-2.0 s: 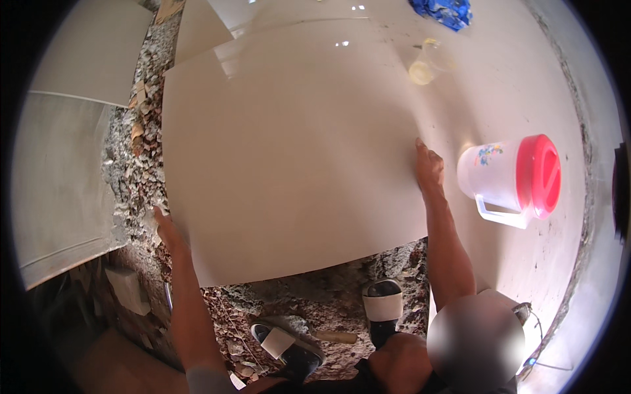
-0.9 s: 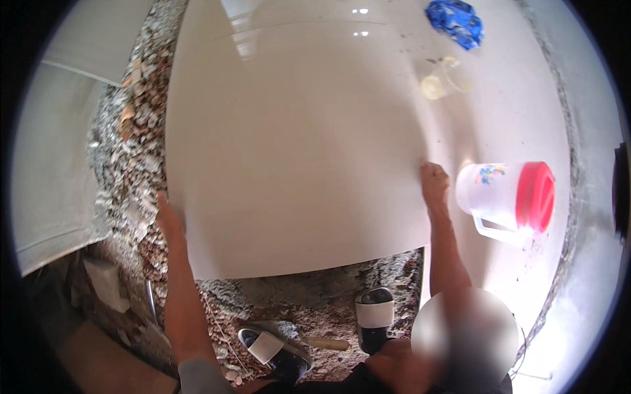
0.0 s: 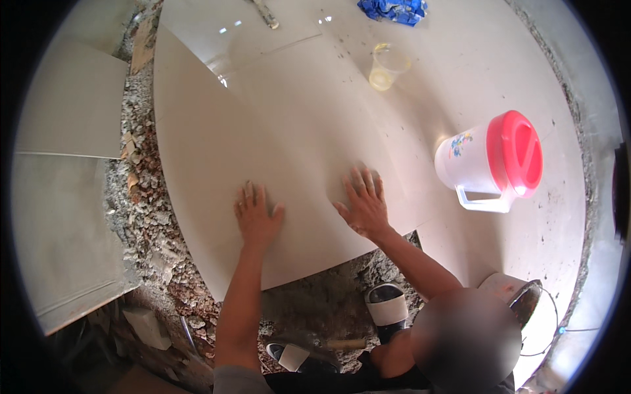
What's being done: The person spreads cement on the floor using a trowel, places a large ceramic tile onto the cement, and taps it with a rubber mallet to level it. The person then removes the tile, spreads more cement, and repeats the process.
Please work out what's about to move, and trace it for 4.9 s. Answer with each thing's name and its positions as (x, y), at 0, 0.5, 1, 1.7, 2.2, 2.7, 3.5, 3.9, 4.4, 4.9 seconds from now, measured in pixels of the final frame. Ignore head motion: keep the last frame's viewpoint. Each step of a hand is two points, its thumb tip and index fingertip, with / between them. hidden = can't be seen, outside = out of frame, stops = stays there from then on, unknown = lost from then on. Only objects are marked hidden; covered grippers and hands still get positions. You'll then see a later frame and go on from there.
rubber mallet with wooden handle: (262, 10) (258, 13) (255, 15) (291, 89) (323, 127) (242, 116) (225, 110) (219, 107) (249, 84) (317, 108)
left hand: (276, 204)/(254, 184) (295, 138)/(271, 117) (301, 137)/(279, 120) (298, 134)/(270, 116) (302, 138)/(274, 120) (240, 152)/(209, 148) (186, 114)/(163, 120) (217, 129)/(189, 128) (288, 151)/(252, 134) (284, 155)/(249, 136)
right hand: (337, 202)/(349, 173) (286, 73)/(302, 50) (275, 30)/(287, 21) (345, 159)/(348, 147) (371, 168)/(378, 167) (314, 147)/(323, 145) (288, 137)/(305, 137) (284, 136)/(301, 132) (312, 124)/(324, 127) (354, 166)/(366, 166)

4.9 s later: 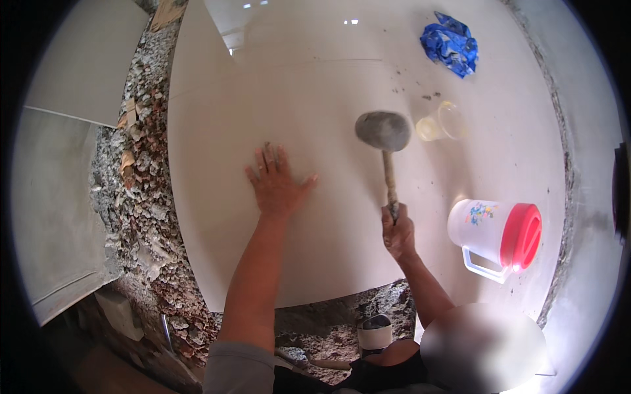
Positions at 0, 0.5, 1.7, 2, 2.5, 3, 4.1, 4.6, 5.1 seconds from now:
rubber mallet with wooden handle: (387, 163) (409, 181) (384, 237) (386, 236) (389, 242) (379, 226) (376, 237) stops
steel trowel with wooden handle: (314, 361) (314, 361) (314, 361) (314, 361) (314, 361) (314, 361) (249, 327) (383, 297) (406, 299)
left hand: (312, 177)/(278, 146) (356, 184)/(331, 145) (323, 236)/(294, 198) (318, 236)/(288, 203) (310, 252)/(292, 223) (248, 270)/(236, 246) (161, 288)/(157, 279) (155, 279)/(153, 272) (243, 265)/(240, 245)
right hand: (383, 209)/(391, 210) (393, 225)/(400, 225) (384, 270)/(394, 261) (387, 273)/(394, 269) (391, 273)/(399, 273) (385, 261)/(398, 253) (280, 340)/(282, 333) (405, 313)/(408, 303) (418, 321)/(425, 316)

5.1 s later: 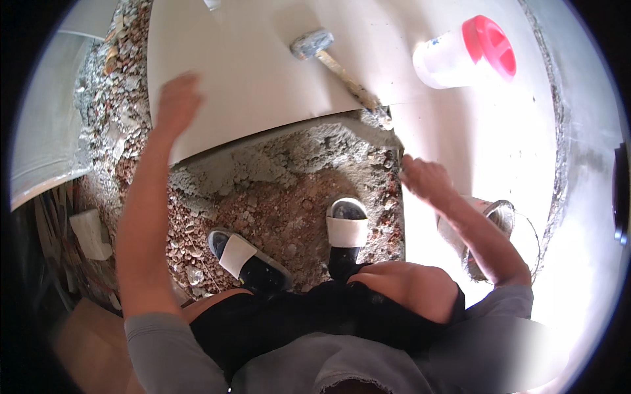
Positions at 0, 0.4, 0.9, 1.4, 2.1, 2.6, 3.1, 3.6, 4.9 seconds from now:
rubber mallet with wooden handle: (337, 69) (333, 77) (297, 46) (290, 50) (282, 51) stops
steel trowel with wooden handle: (383, 141) (421, 178) (409, 144) (380, 159) (366, 168) (349, 119) (338, 145) (291, 146) (281, 204)
left hand: (198, 98)/(197, 78) (324, 77)/(336, 66) (289, 54)/(289, 38) (285, 61)/(286, 42) (156, 129)/(152, 106) (130, 193)/(118, 178) (135, 185)/(123, 169) (134, 208)/(121, 195) (148, 191)/(137, 175)
right hand: (403, 173)/(411, 168) (417, 213)/(420, 213) (406, 173)/(411, 182) (398, 204)/(402, 200) (395, 207)/(395, 200) (373, 146)/(379, 138) (362, 172)/(369, 166) (327, 171)/(331, 163) (317, 226)/(323, 214)

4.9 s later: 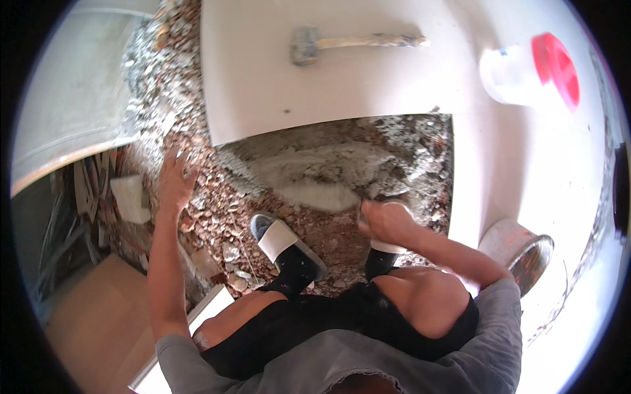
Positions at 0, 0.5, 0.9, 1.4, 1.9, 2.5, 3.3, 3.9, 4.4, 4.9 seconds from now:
rubber mallet with wooden handle: (345, 42) (345, 42) (346, 59) (402, 80) (423, 74) (426, 81) (426, 88) (432, 79) (426, 89) (440, 87)
steel trowel with wooden handle: (330, 198) (361, 233) stops
left hand: (195, 167)/(185, 150) (320, 111)/(309, 80) (334, 114)/(312, 78) (345, 105)/(312, 71) (349, 102)/(315, 70) unknown
right hand: (363, 226)/(370, 215) (391, 119)/(400, 100) (363, 72)/(372, 66) (418, 127)/(426, 133) (426, 122)/(435, 128) (433, 121)/(441, 129) (427, 131)/(437, 139) (430, 131)/(439, 139) (430, 136)/(439, 138) (427, 117)/(434, 119)

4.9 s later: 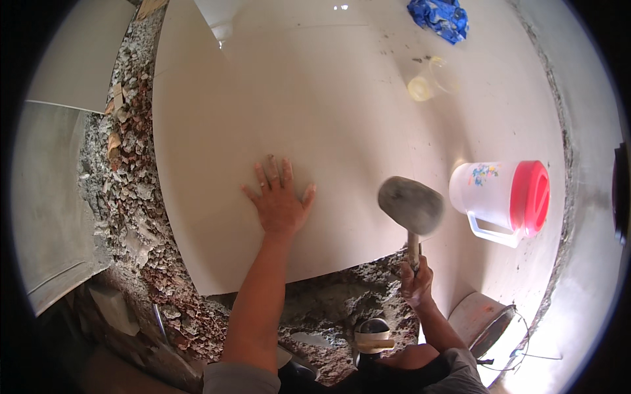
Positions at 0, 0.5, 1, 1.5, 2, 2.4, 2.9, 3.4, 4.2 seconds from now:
rubber mallet with wooden handle: (412, 229) (367, 166) (322, 91) (260, 63) (233, 60) (248, 59) (344, 71) (430, 123) (395, 108)
left hand: (310, 186)/(283, 160) (279, 144)/(244, 130) (282, 140)/(247, 129) (282, 134)/(250, 119) (282, 132)/(252, 118) unknown
right hand: (399, 260)/(405, 254) (385, 209)/(390, 207) (335, 132)/(344, 134) (275, 101)/(288, 101) (252, 92)/(272, 98) (273, 98)/(289, 102) (356, 116)/(365, 127) (408, 161)/(408, 171) (394, 157)/(402, 164)

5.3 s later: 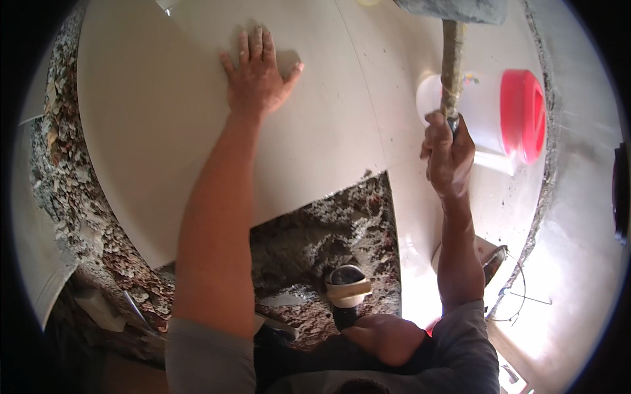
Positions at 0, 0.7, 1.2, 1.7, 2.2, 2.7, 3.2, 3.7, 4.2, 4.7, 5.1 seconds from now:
rubber mallet with wooden handle: (453, 44) (323, 89) (275, 29) (216, 24) (205, 18) (212, 11) (221, 34) (247, 58) (287, 10) (324, 78) (375, 264)
left hand: (296, 72)/(264, 36) (234, 180)/(181, 141) (224, 167)/(172, 124) (223, 159)/(171, 115) unknown
right hand: (425, 112)/(420, 122) (329, 143)/(343, 149) (299, 115)/(307, 118) (241, 76)/(262, 84) (223, 64)/(246, 75) (233, 64)/(259, 75) (254, 94)/(275, 99) (276, 95)/(298, 103) (294, 88)/(308, 100) (344, 134)/(365, 144) (382, 293)/(390, 290)

